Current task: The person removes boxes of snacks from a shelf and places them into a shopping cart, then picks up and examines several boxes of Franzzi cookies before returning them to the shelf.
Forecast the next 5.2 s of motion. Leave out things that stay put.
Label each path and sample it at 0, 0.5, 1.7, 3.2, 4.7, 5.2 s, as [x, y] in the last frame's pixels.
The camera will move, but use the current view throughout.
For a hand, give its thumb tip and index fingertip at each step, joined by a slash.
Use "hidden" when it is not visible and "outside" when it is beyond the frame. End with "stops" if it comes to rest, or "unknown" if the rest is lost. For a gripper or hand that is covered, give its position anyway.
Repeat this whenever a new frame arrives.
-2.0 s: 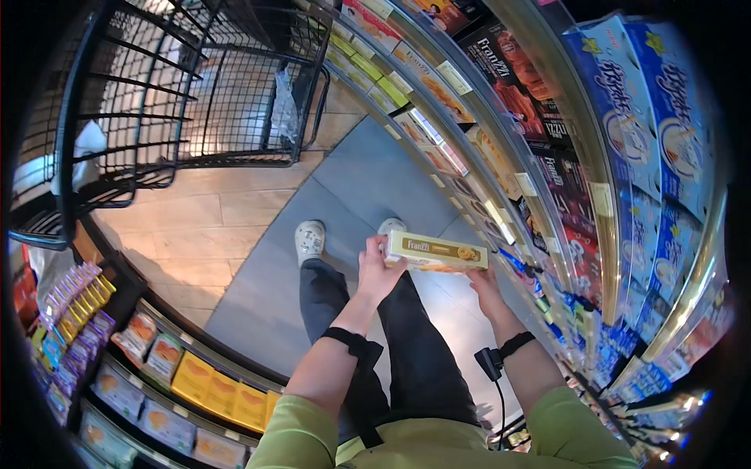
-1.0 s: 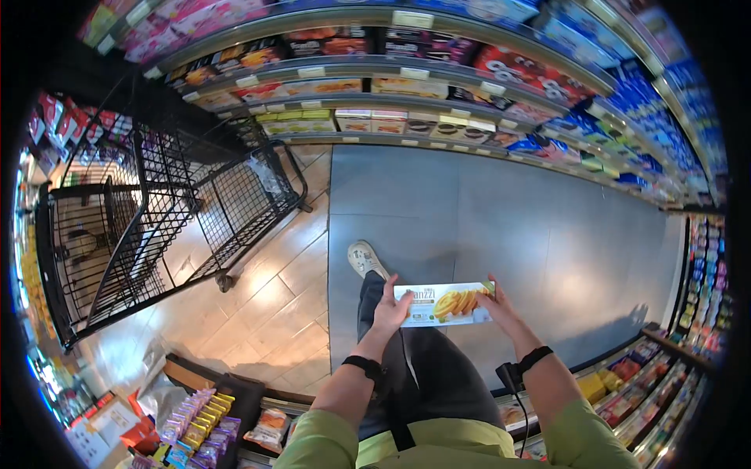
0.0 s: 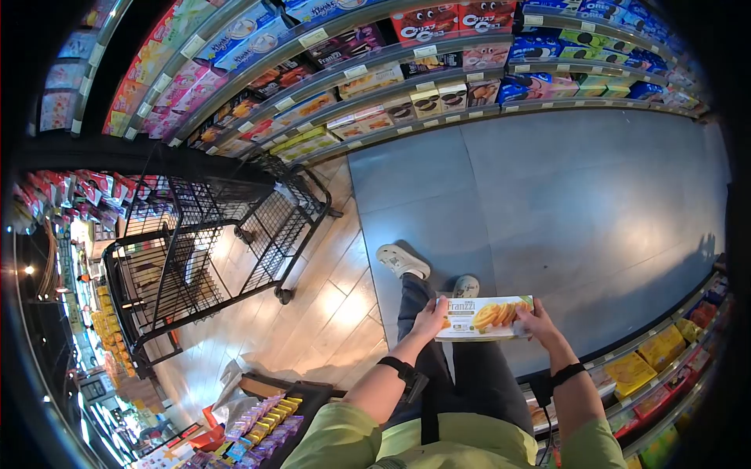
white and pale green Franzzi cookie box: [483, 318] [486, 324] [477, 287] [468, 261] [462, 320] [471, 302]
left hand: [444, 297]/[440, 301] [447, 302]/[445, 307] [418, 271]/[419, 261] [397, 234]/[400, 226] [442, 276]/[453, 282] [428, 271]/[438, 272]
right hand: [517, 307]/[524, 299] [519, 313]/[527, 306] [535, 278]/[537, 253] [537, 290]/[538, 247] [489, 348]/[486, 297] [507, 318]/[504, 275]

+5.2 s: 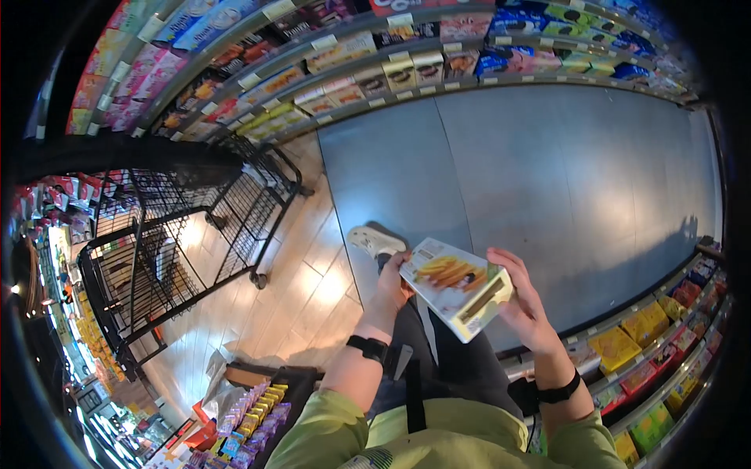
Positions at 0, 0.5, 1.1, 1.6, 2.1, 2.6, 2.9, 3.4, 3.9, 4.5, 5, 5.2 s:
white and pale green Franzzi cookie box: [455, 286] [441, 246] [383, 178] [349, 114] [347, 65] [344, 60] [347, 59] [335, 58] stops
left hand: [406, 251]/[417, 252] [378, 232]/[387, 235] [315, 179]/[319, 171] [290, 127]/[292, 127] [302, 84]/[294, 81] [305, 75]/[293, 68] [310, 74]/[298, 65] [305, 69]/[292, 60] [357, 95]/[354, 93] [423, 107]/[417, 104] [440, 50]/[431, 49] [443, 58]/[434, 57]
right hand: [498, 308]/[493, 260] [499, 246]/[500, 231] [422, 172]/[428, 161] [370, 88]/[383, 87] [367, 51]/[369, 46] [364, 44]/[365, 38] [366, 43]/[364, 38] [368, 44]/[364, 39] [437, 48]/[440, 34] [449, 43]/[435, 22] [445, 45]/[424, 24] [442, 46]/[423, 25]

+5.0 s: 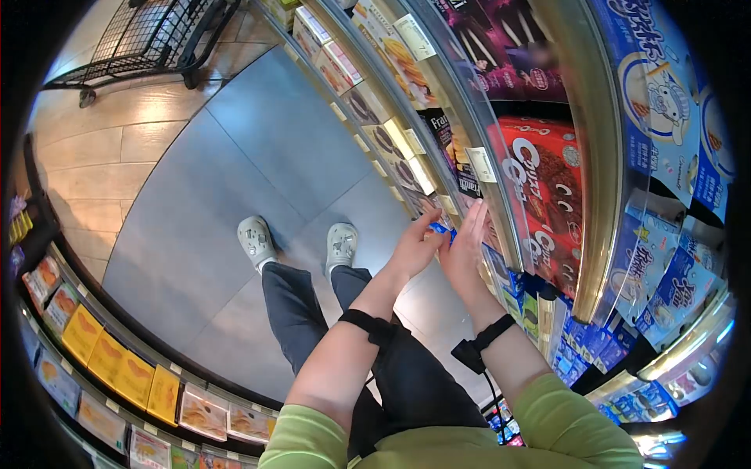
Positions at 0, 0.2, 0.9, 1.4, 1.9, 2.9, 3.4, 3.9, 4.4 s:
black and purple Franzzi cookie box: [454, 152] [454, 152] [449, 150] [456, 161] [412, 221] [288, 348] [263, 406] [279, 402] [256, 396]
left hand: [440, 236]/[439, 212] [429, 240]/[428, 218] [469, 199]/[450, 175] [474, 193]/[452, 173] [416, 264]/[404, 257] [192, 354]/[198, 299] [179, 405]/[151, 367] [160, 378]/[172, 306] [221, 298]/[243, 308]
right hand: [450, 235]/[481, 202] [448, 227]/[479, 198] [461, 232]/[483, 206] [448, 240]/[457, 217] [419, 291]/[434, 250] [387, 353]/[378, 293] [355, 416]/[362, 390] [413, 399]/[393, 359] outside/[332, 466]

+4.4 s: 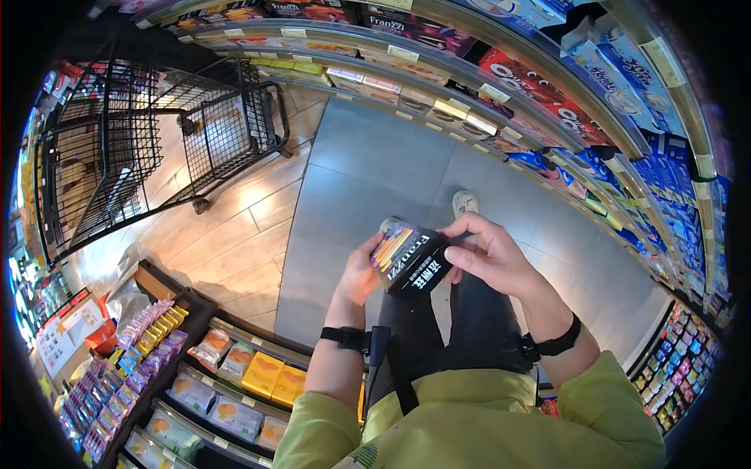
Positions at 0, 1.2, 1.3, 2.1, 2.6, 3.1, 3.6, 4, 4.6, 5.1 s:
black and purple Franzzi cookie box: [411, 257] [461, 257] [467, 256] [471, 274] [467, 274] [446, 204] [472, 142] [476, 104] stops
left hand: [381, 233]/[396, 235] [484, 299]/[433, 209] [482, 305]/[441, 216] [482, 299]/[454, 245] [478, 299]/[448, 248] [417, 230]/[398, 184] [451, 155]/[426, 125] [465, 116]/[441, 97] [467, 104]/[449, 81] [465, 100]/[452, 75]
right hand: [449, 251]/[440, 239] [476, 207]/[456, 206] [467, 215]/[451, 218] [453, 239]/[443, 243] [450, 232]/[441, 242] [488, 189]/[483, 184] [512, 162]/[512, 153] [518, 136]/[514, 124] [521, 126]/[519, 118] [522, 128]/[519, 114]

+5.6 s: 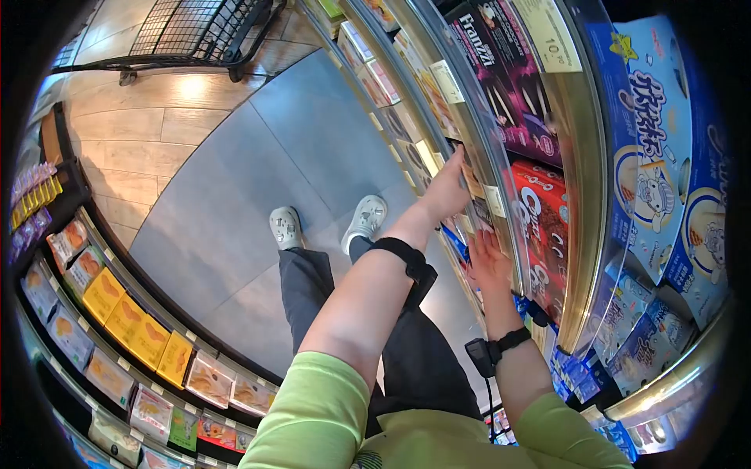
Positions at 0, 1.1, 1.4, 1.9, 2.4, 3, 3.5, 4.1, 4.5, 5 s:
left hand: [465, 188]/[463, 145] [209, 256]/[211, 232] [209, 211]/[213, 190] [186, 148]/[195, 128] [66, 293]/[68, 277] [65, 355]/[67, 346] [64, 183]/[78, 166] [167, 96]/[177, 92] [175, 125]/[183, 122] [190, 120]/[199, 117]
right hand: [488, 244]/[493, 231] [289, 215]/[292, 202] [328, 142]/[335, 132] [346, 56]/[367, 34] [335, 175]/[319, 134] unknown

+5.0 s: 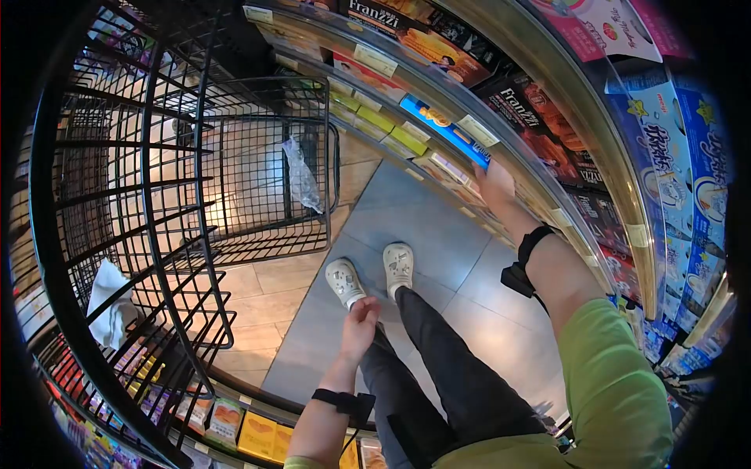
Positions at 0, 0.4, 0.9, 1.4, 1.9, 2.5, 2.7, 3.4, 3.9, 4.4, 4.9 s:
blue and white Franzzi cookie box: [445, 129] [436, 179] [385, 278] [380, 278] [385, 274] [390, 277] [391, 284] [400, 381] [392, 426] [379, 421] outside
blue and white Franzzi cookie box: hidden hidden hidden hidden [470, 143] [446, 151] [435, 178] [421, 339] [455, 427] [435, 364] [469, 390]
left hand: [374, 308]/[376, 300] [389, 302]/[376, 280] [360, 290]/[346, 275] [352, 292]/[341, 283] [362, 289]/[348, 281] [371, 298]/[351, 282] [373, 306]/[352, 286] [357, 401]/[350, 353] [331, 399]/[354, 357] [361, 444]/[351, 397] outside
right hand: [473, 166]/[485, 166] [471, 213]/[482, 189] [461, 197]/[472, 163] [478, 155]/[487, 144] [476, 150]/[491, 136] [474, 193]/[484, 165] [472, 218]/[480, 189] [479, 334]/[459, 297] [488, 397]/[452, 386] [487, 403]/[471, 347] [476, 381]/[483, 345]

